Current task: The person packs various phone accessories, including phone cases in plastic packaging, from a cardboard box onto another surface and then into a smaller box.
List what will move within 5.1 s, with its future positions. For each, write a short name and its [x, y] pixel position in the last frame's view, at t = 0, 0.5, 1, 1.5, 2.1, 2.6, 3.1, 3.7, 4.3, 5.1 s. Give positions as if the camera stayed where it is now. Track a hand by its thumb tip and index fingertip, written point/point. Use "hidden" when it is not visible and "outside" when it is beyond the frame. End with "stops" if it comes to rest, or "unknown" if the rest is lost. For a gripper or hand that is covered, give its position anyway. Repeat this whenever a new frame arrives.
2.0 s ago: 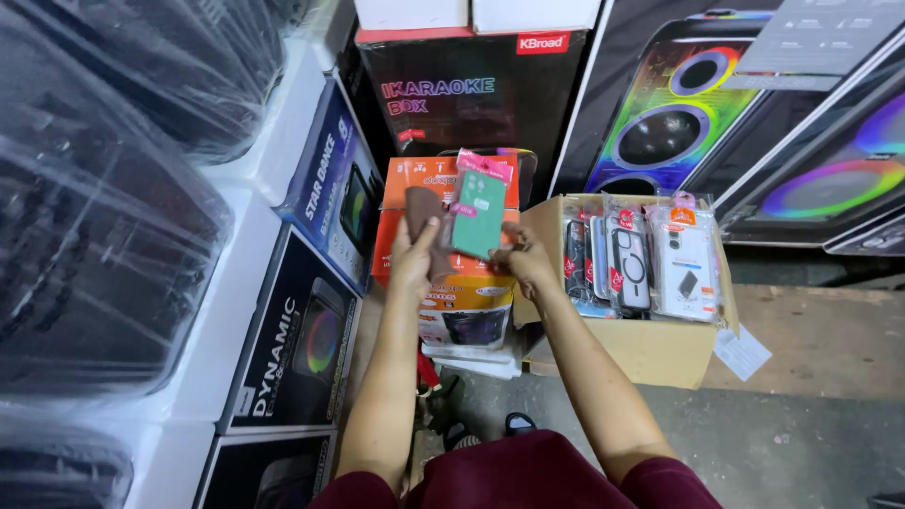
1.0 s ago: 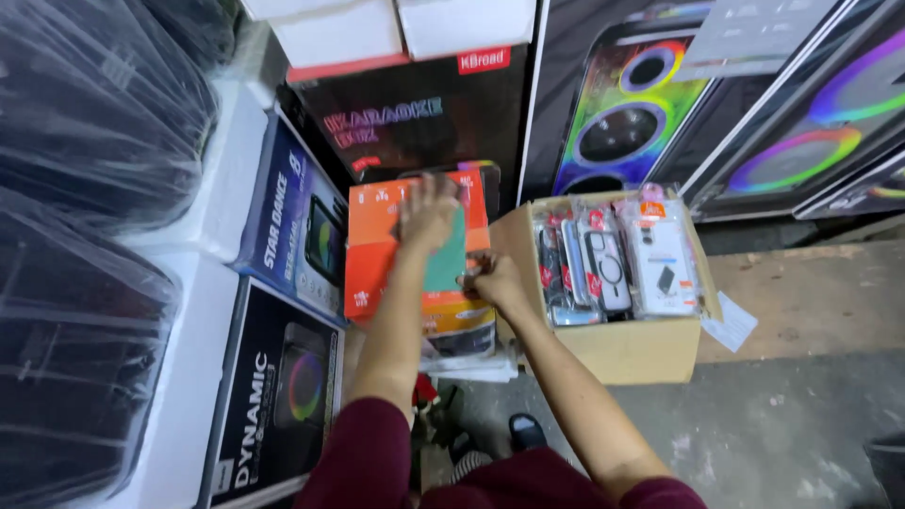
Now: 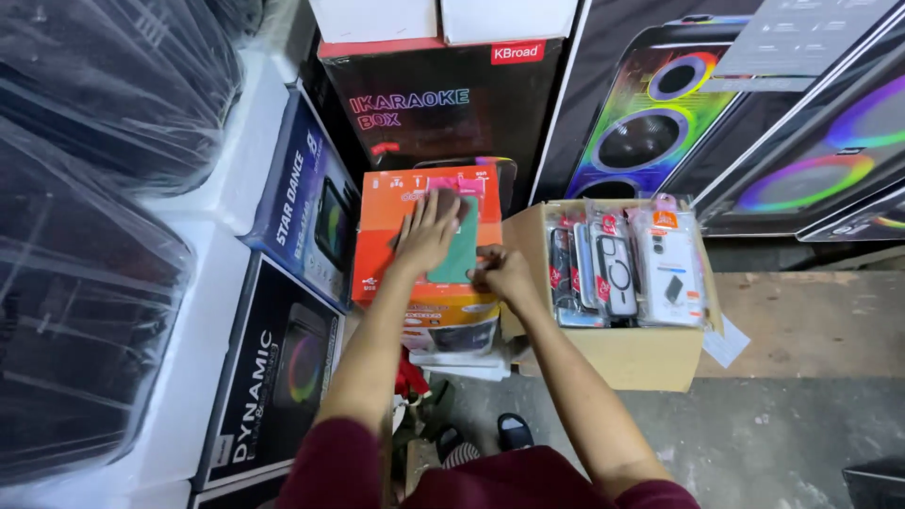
green phone case in plastic packaging with pink header: [457, 236] [457, 227] [459, 232] [470, 247] outside outside outside outside hidden hidden
brown wiping cloth: [441, 212] [466, 234] [438, 236] [388, 232] [383, 239] stops
white phone case package with orange hang tab: [669, 269] [669, 269] [669, 269] [669, 269] [669, 269] [669, 269] [669, 269] [669, 269] [669, 269] [541, 221]
left hand: [453, 223]/[455, 204] [480, 234]/[483, 220] [445, 248]/[448, 226] [425, 253]/[411, 229] outside outside outside outside [627, 299]/[610, 274] [501, 263]/[495, 240]
right hand: [474, 281]/[476, 259] [479, 281]/[481, 262] [482, 277]/[483, 255] [493, 302]/[505, 272] outside outside outside outside [699, 295]/[724, 282] [549, 270]/[562, 251]

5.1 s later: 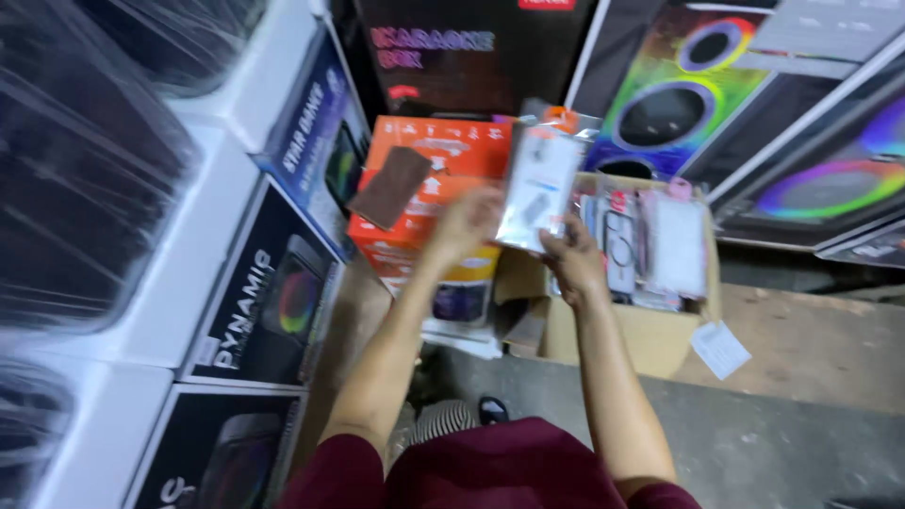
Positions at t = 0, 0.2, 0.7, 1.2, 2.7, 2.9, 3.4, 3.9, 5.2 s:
brown wiping cloth: [392, 187] [395, 171] [463, 198] [464, 191] [466, 177] [441, 138] [452, 134] [438, 170] [440, 185]
white phone case package with orange hang tab: [542, 184] [464, 192] [452, 183] [458, 180] [465, 186] [459, 186] [460, 186] [466, 176] [443, 191]
left hand: [494, 218]/[492, 195] [425, 176]/[410, 139] [473, 182]/[489, 167] [494, 187]/[498, 168] [499, 183]/[508, 178] [471, 145]/[475, 128] [472, 143]/[472, 126] [439, 178]/[449, 153] [469, 183]/[470, 166]
right hand: [542, 232]/[558, 217] [478, 221]/[492, 203] [472, 220]/[483, 211] [477, 218]/[484, 208] [464, 223]/[478, 221] [462, 216]/[471, 214] [471, 214]/[477, 208] [475, 202]/[485, 190] [466, 230]/[484, 205]

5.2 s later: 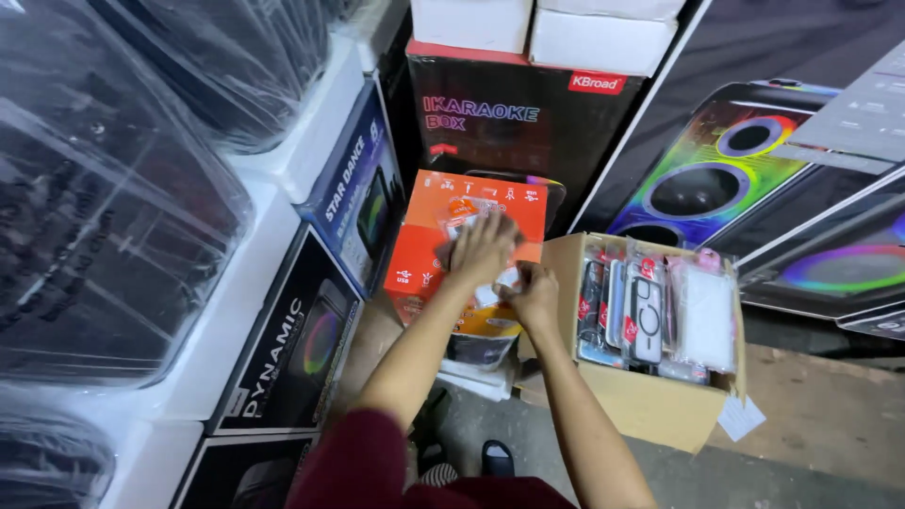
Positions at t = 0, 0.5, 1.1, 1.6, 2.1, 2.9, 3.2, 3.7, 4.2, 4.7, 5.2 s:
brown wiping cloth: [475, 243] [483, 276] [465, 271] [455, 235] [472, 221] [473, 234] [470, 257] [476, 254] [463, 271] [424, 223] [403, 365]
white phone case package with orange hang tab: [479, 252] [477, 254] [499, 248] [493, 255] [493, 255] [494, 253] [484, 251] [476, 244] [476, 247] [510, 252] [336, 422]
left hand: [506, 247]/[507, 229] [504, 279]/[502, 253] [475, 271]/[453, 241] [477, 254]/[452, 218] [499, 245]/[510, 239] [483, 240]/[488, 221] [494, 259]/[470, 214] [499, 262]/[496, 239] [484, 276]/[490, 253] [452, 226]/[444, 207] [313, 428]/[272, 396]
right hand: [502, 294]/[520, 269] [514, 280]/[521, 272] [504, 291]/[517, 275] [513, 284]/[530, 267] [504, 287]/[512, 277] [512, 278]/[516, 272] [510, 258]/[496, 254] [494, 295]/[507, 276] [498, 289]/[522, 272] [529, 299]/[553, 275] [390, 473]/[374, 445]

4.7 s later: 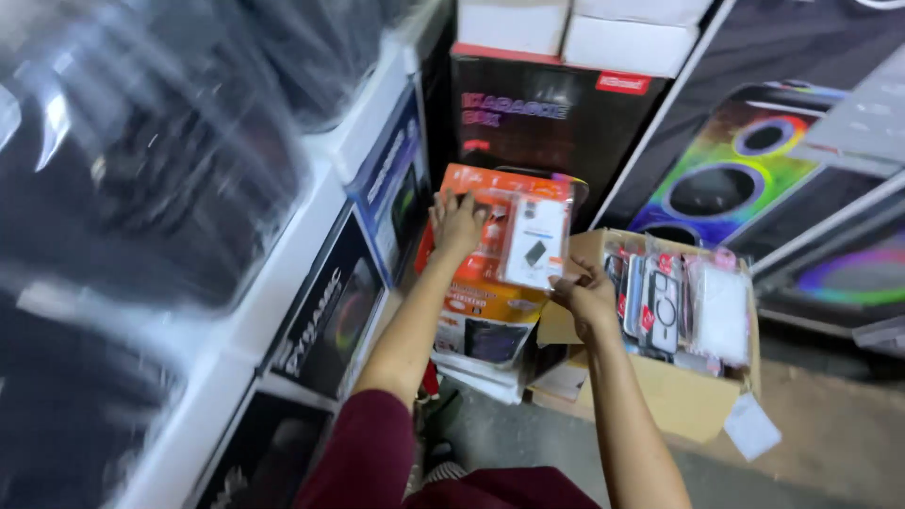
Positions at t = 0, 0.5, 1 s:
brown wiping cloth: [458, 209] [447, 311] hidden
white phone case package with orange hang tab: [536, 240] [379, 367] outside
left hand: [482, 216]/[475, 200] [356, 376]/[323, 342] outside
right hand: [552, 283]/[575, 265] [427, 414]/[413, 389] outside

